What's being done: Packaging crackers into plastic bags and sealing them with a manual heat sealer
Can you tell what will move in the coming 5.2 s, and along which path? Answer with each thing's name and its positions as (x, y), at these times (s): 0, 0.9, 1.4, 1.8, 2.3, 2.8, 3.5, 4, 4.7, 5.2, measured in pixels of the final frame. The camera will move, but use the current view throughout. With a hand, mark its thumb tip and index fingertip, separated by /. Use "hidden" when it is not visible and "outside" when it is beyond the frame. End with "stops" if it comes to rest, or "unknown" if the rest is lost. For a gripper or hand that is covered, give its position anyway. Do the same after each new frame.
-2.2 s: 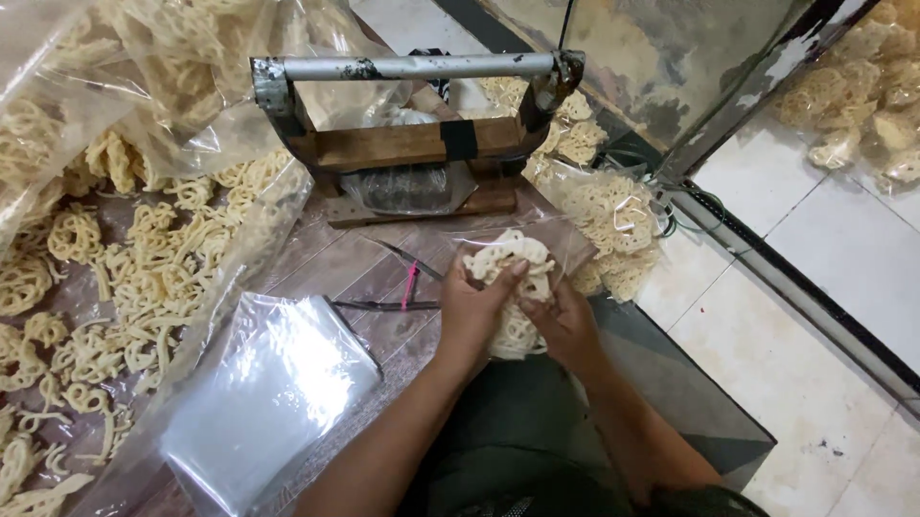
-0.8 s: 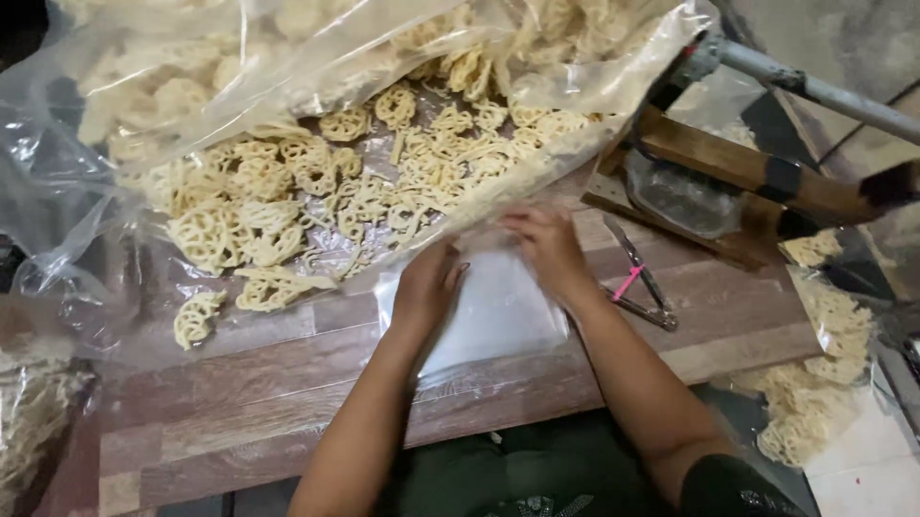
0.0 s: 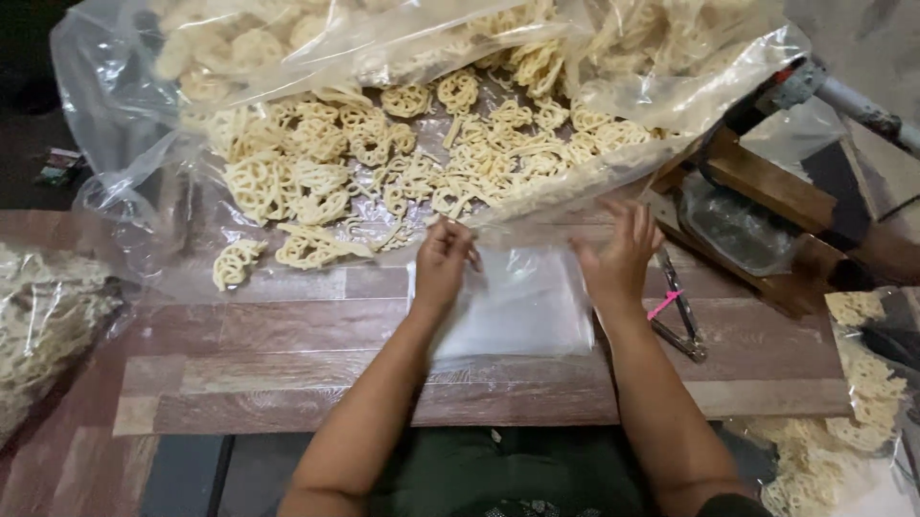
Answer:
clear plastic cracker bag: (510, 251) (407, 181) (395, 182) (393, 184) (431, 196) (457, 201) (406, 184) (425, 190) (437, 191) (388, 167)
metal tongs with pink band: (666, 304) (664, 309) (584, 102) (573, 142) (560, 191) (538, 211) (540, 201) (542, 192) (609, 247) (547, 97)
round lattice cracker: hidden hidden hidden hidden (464, 134) (466, 202) hidden hidden hidden hidden
round lattice cracker: hidden hidden hidden hidden hidden hidden (525, 73) (439, 155) hidden hidden
small broken cracker piece: hidden hidden hidden hidden hidden hidden (551, 259) (551, 259) (549, 213) hidden
left hand: (468, 230)/(465, 239) (358, 188)/(368, 154) (361, 152)/(368, 129) (368, 151)/(375, 129) (404, 154)/(408, 136) (448, 156)/(444, 127) (383, 146)/(390, 114) (392, 138)/(405, 119) (417, 150)/(431, 128) (351, 127)/(366, 104)
right hand: (563, 244)/(600, 206) (645, 328)/(691, 285) (605, 108)/(596, 79) (569, 71)/(559, 57) (565, 227)/(570, 178) (542, 234)/(539, 199) (539, 114)/(534, 111) (545, 220)/(542, 176) (610, 273)/(616, 237) (556, 131)/(552, 52)

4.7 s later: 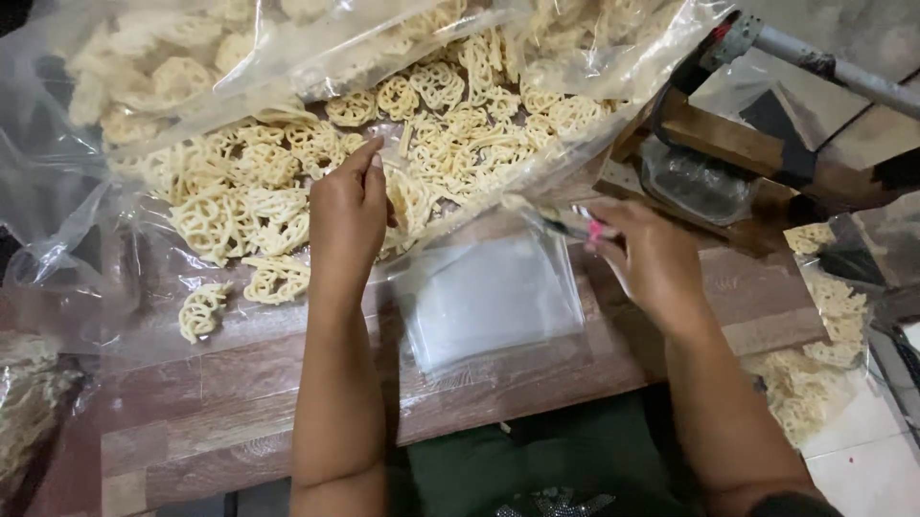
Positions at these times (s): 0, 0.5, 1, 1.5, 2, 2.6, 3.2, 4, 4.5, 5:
clear plastic cracker bag: (407, 205) (345, 187) (339, 193) (378, 181) (448, 211) (636, 282) (632, 305) (621, 275) (687, 288) (754, 245)
metal tongs with pink band: (586, 230) (508, 95) (481, 104) (539, 212) (622, 264) (672, 292) stops
round lattice cracker: hidden hidden (470, 69) (430, 174) hidden hidden hidden hidden hidden hidden
left hand: (378, 167)/(388, 141) (304, 155)/(314, 128) (305, 157)/(318, 136) (459, 195)/(462, 156) (406, 150)/(417, 109) (608, 227)/(602, 154) (628, 300)/(608, 258) (611, 285)/(595, 240) (644, 237)/(662, 225) (687, 202)/(711, 197)
right hand: (591, 254)/(590, 218) (517, 125)/(500, 46) (494, 111)/(491, 105) (550, 228)/(531, 203) (609, 289)/(635, 237) (658, 258)/(672, 254) (672, 258)/(674, 253) (710, 288)/(707, 212) (730, 251)/(712, 236) (797, 221)/(792, 189)

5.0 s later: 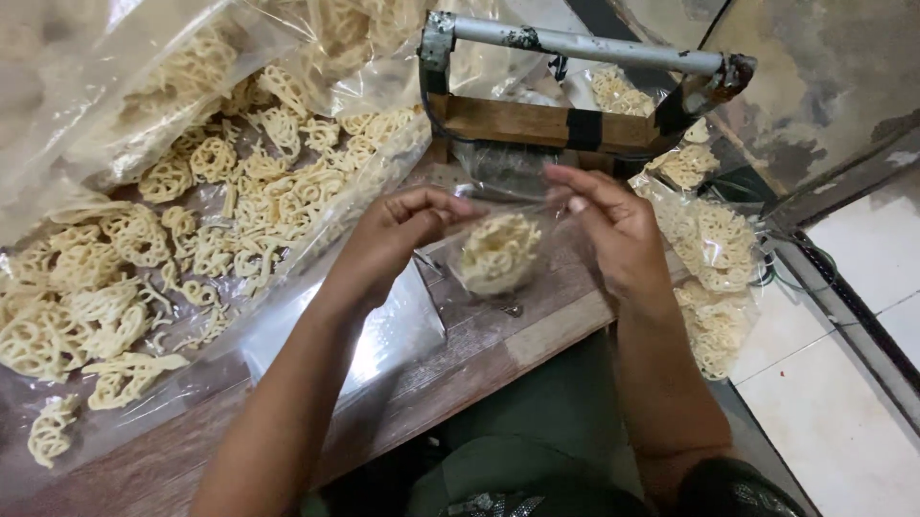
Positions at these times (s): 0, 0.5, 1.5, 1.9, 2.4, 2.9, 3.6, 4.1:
clear plastic cracker bag: (499, 248) (533, 147) (566, 243) (571, 273) (658, 288) (731, 243) (701, 253) (701, 253)
left hand: (445, 216)/(470, 203) (493, 73)/(501, 79) (545, 196)/(548, 195) (527, 220)/(532, 231) (688, 275)/(665, 236) (682, 319)/(683, 285) (353, 293)/(335, 255) (329, 294)/(331, 284)
right hand: (568, 201)/(554, 171) (619, 106)/(612, 99) (604, 181)/(595, 205) (678, 225)/(658, 235) (667, 300)/(720, 253) (742, 242)/(797, 241) (374, 263)/(375, 258) (384, 245)/(375, 235)

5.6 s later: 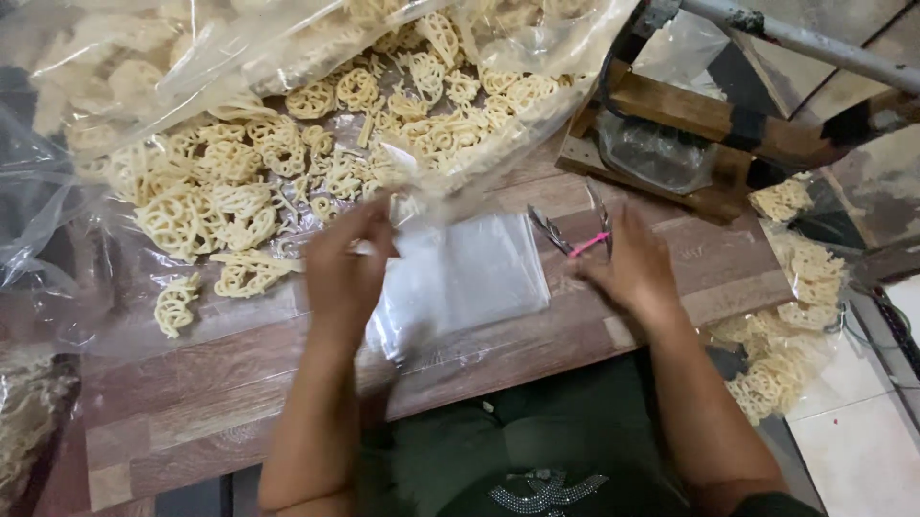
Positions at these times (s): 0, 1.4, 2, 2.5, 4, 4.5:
clear plastic cracker bag: (410, 251) (261, 203) (308, 172) (315, 174) (272, 180) (214, 194)
metal tongs with pink band: (586, 244) (423, 148) (414, 154) (388, 147) (363, 143) (382, 161)
round lattice cracker: hidden (328, 113) (312, 116) (294, 141) hidden hidden
left hand: (387, 215)/(396, 209) (209, 171)/(223, 158) (249, 144)/(253, 118) (265, 142)/(270, 111) (211, 148)/(215, 112) (141, 154)/(160, 124)
right hand: (564, 265)/(615, 204) (434, 175)/(418, 133) (427, 178)/(406, 146) (404, 177)/(379, 129) (381, 168)/(354, 129) (405, 174)/(375, 135)

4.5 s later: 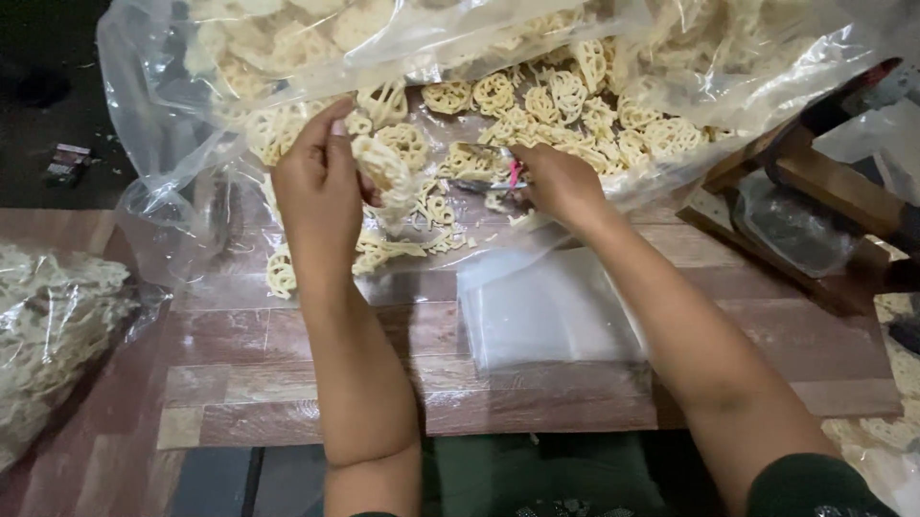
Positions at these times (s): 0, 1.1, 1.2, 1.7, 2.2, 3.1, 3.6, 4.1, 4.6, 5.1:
clear plastic cracker bag: (385, 180) (410, 178) (412, 179) (398, 172) (415, 177) (665, 245) (720, 341) (741, 348) (681, 326) (526, 252)
metal tongs with pink band: (510, 174) (540, 164) (554, 138) (562, 111) (575, 122) (743, 317) (770, 302) (770, 302) (770, 302) (712, 296)
left hand: (337, 127)/(357, 101) (369, 132)/(386, 102) (372, 131)/(387, 103) (349, 124)/(364, 98) (374, 125)/(392, 105) (648, 198)/(689, 155) (719, 370)/(732, 302) (740, 357)/(746, 293) (714, 341)/(678, 330) (503, 235)/(504, 230)
right hand: (533, 193)/(513, 147) (564, 178)/(543, 153) (562, 168)/(553, 126) (562, 141)/(560, 86) (576, 157)/(575, 103) (709, 337)/(797, 252) (748, 354)/(758, 326) (789, 336)/(784, 324) (832, 301)/(805, 270) (688, 329)/(719, 283)

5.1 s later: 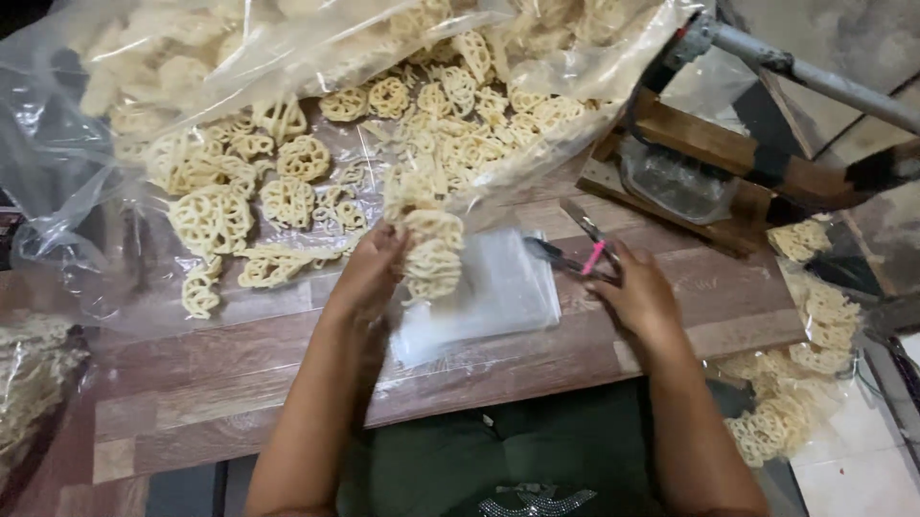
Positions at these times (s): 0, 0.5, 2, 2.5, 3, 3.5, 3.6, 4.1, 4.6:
clear plastic cracker bag: (425, 241) (251, 231) (371, 208) (369, 214) (319, 210) (314, 232) (315, 233) (336, 211) (345, 205)
metal tongs with pink band: (592, 257) (517, 219) (395, 133) (364, 192) (469, 63) (392, 149) (393, 151) (464, 20) (497, 20)
round lattice cracker: hidden hidden hidden (364, 156) (364, 156) (366, 156) (366, 155) (329, 84) (382, 116)
left hand: (397, 229)/(405, 224) (211, 241)/(230, 224) (367, 254)/(338, 194) (373, 254)/(344, 196) (331, 239)/(282, 183) (327, 242)/(275, 194) (330, 241)/(277, 191) (354, 242)/(302, 183) (363, 242)/(316, 181)
right hand: (590, 292)/(614, 245) (530, 249)/(529, 203) (460, 150)/(408, 95) (433, 171)/(423, 179) (503, 93)/(492, 40) (437, 150)/(416, 132) (434, 148)/(420, 134) (468, 94)/(464, 66) (493, 57)/(493, 31)

